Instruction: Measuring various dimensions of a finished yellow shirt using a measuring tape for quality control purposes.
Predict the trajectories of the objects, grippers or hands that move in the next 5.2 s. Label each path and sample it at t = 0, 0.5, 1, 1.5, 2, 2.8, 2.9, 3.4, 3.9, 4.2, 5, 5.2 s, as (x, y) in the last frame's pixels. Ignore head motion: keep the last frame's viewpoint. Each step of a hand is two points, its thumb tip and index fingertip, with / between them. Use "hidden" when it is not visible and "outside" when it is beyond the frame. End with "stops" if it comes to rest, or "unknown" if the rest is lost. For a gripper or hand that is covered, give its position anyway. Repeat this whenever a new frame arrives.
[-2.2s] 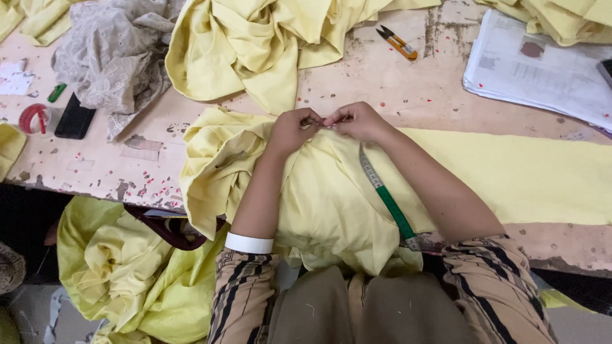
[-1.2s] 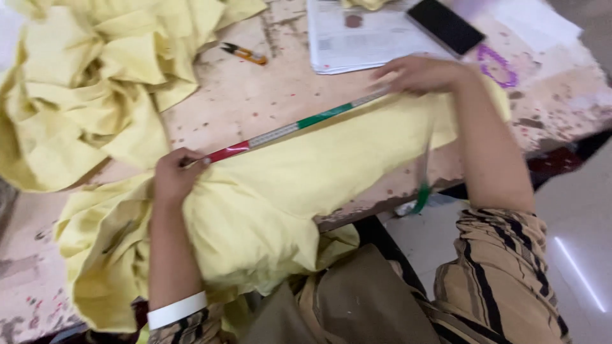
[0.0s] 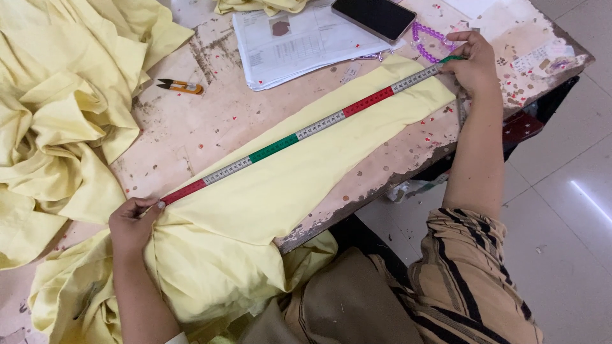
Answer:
yellow long-sleeved shirt: (210, 250) (210, 248) (184, 269) (203, 250) (174, 267) (169, 270) (174, 264) (168, 276) (167, 262) (172, 261) (171, 262) (165, 264)
multicolored measuring tape: (304, 133) (285, 138) (242, 216) hidden hidden hidden hidden (327, 205) (359, 186) (358, 186) (356, 184) (341, 169)
left hand: (161, 205)/(156, 204) (156, 203)/(152, 198) (226, 223)/(227, 217) (200, 237)/(193, 219) (234, 191)/(230, 178) (202, 137)/(200, 129) (207, 138)/(205, 129) (187, 148)/(191, 139) (217, 149)/(224, 147) (218, 149)/(224, 146) (223, 151)/(229, 147) (204, 149)/(206, 140)
right hand: (442, 67)/(447, 41) (448, 97)/(435, 76) (255, 224)/(244, 199) (409, 71)/(425, 64) (263, 92)/(254, 71) (241, 116)/(231, 96) (245, 114)/(242, 107) (245, 124)/(220, 116) (302, 95)/(287, 66) (301, 94)/(289, 68) (309, 98)/(294, 59) (287, 76)/(278, 72)

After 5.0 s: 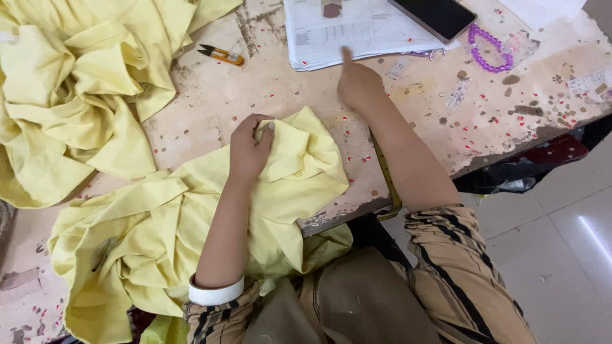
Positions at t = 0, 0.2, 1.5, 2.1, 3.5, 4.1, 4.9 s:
yellow long-sleeved shirt: (206, 225) (202, 225) (206, 230) (215, 218) (216, 216) (215, 217) (219, 215)
multicolored measuring tape: (387, 180) (380, 162) (270, 133) (282, 114) (285, 125) (282, 130) (328, 101)
left hand: (269, 126)/(274, 123) (254, 120)/(257, 112) (182, 119)/(179, 106) (173, 120)/(171, 107) (167, 118)/(166, 108) (163, 115)/(170, 105) (239, 144)/(242, 131)
right hand: (357, 87)/(347, 45) (343, 61)/(335, 55) (282, 141)/(287, 132) (296, 124)/(288, 112) (290, 140)/(282, 129) (289, 144)/(277, 113) (347, 97)/(325, 105)

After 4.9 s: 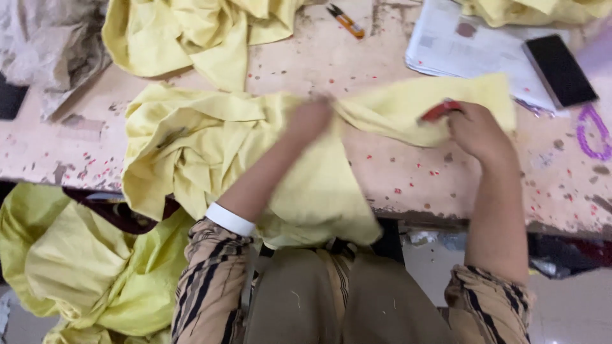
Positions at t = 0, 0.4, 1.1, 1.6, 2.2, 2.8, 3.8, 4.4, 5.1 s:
yellow long-sleeved shirt: (277, 162) (264, 151) (266, 145) (268, 146) (268, 146) (268, 146) (364, 107) (336, 129) (341, 161)
multicolored measuring tape: (440, 112) (434, 71) (434, 71) (433, 71) (435, 71) (435, 71) (534, 172) (531, 37) (486, 227)
left hand: (324, 110)/(330, 100) (266, 78)/(262, 71) (271, 83)/(270, 79) (272, 83)/(271, 79) (272, 84)/(271, 80) (278, 83)/(273, 80) (267, 7)/outside outside (223, 140)/(210, 129)
right hand: (463, 117)/(433, 114) (446, 87)/(452, 65) (447, 87)/(451, 66) (445, 89)/(451, 64) (445, 91)/(458, 59) (445, 89)/(457, 61) (584, 54)/(571, 35) (502, 42)/(556, 0) (520, 123)/(516, 126)

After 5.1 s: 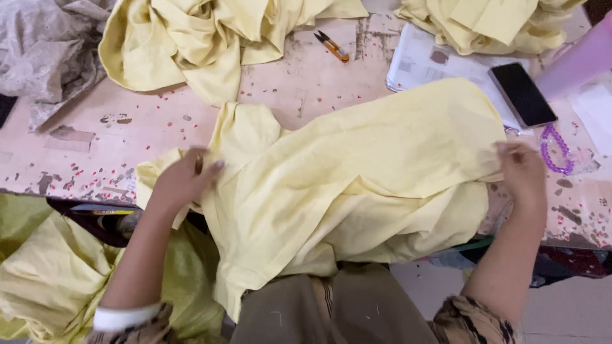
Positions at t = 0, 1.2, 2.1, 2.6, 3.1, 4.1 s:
yellow long-sleeved shirt: (339, 182) (328, 175) (333, 175) (350, 186) (320, 169) (330, 171)
multicolored measuring tape: (478, 244) hidden hidden hidden hidden (450, 239)
left hand: (226, 162)/(211, 150) (235, 142)/(227, 113) (208, 100)/(200, 98) (309, 145)/(312, 145) (210, 185)/(209, 187) (236, 163)/(214, 137)
right hand: (502, 145)/(499, 148) (495, 185)/(499, 188) (419, 115)/(416, 109) (351, 87)/(351, 79) (380, 14)/(387, 5) (434, 171)/(437, 149)

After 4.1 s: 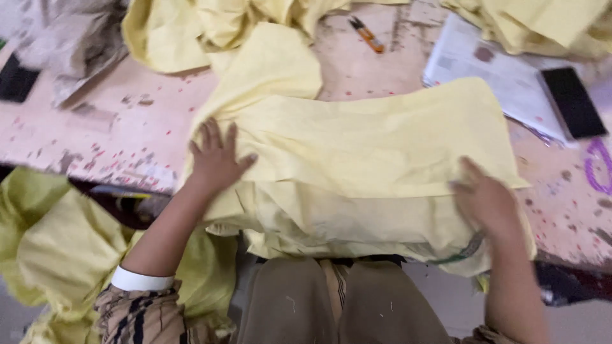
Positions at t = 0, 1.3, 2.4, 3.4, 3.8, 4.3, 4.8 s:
yellow long-sleeved shirt: (349, 167) (314, 171) (353, 174) (379, 172) (388, 104) (350, 147) (338, 163)
multicolored measuring tape: (469, 248) (530, 114) (509, 222) (539, 216) (541, 136) (520, 211) (539, 254)
left hand: (253, 151)/(232, 123) (186, 150)/(189, 126) (278, 82)/(266, 39) (233, 104)/(232, 94) outside (217, 122)/(214, 109) (184, 139)/(189, 137)
right hand: (459, 176)/(464, 153) (519, 117)/(516, 124) (544, 138)/(560, 143) (593, 119)/(599, 119) outside (549, 108)/(544, 110) (529, 207)/(546, 205)

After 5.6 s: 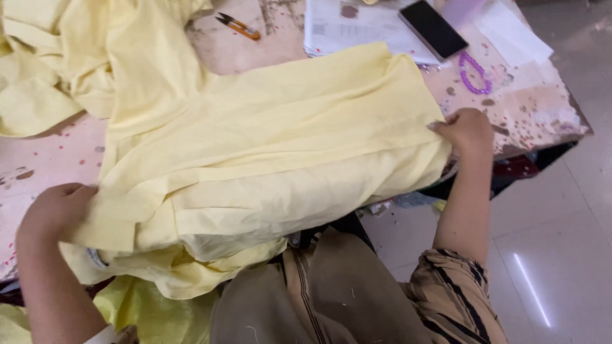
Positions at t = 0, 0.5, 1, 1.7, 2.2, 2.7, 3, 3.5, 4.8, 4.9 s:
yellow long-sleeved shirt: (258, 158) (257, 165) (275, 159) (280, 158) (296, 152) (288, 154) (291, 150) (288, 150) (249, 163) (248, 167)
multicolored measuring tape: (456, 148) (452, 136) (457, 160) (336, 179) (237, 194) (227, 191) (225, 191) (260, 210) (291, 146) (296, 143)
left hand: (91, 190)/(92, 199) (92, 195)/(86, 208) (97, 192)/(90, 192) (102, 193)/(88, 199) (98, 201)/(83, 208) (86, 199)/(79, 206) (84, 203)/(79, 203) (84, 204)/(78, 200) (71, 193)/(68, 188) (71, 193)/(68, 189)
right hand: (433, 122)/(445, 129) (431, 143)/(450, 149) (448, 98)/(452, 98) (362, 65)/(363, 51) (141, 144)/(132, 133) (122, 156)/(107, 144) (121, 151)/(114, 143) (115, 149)/(132, 146) (444, 110)/(434, 90) (455, 109)/(447, 83)

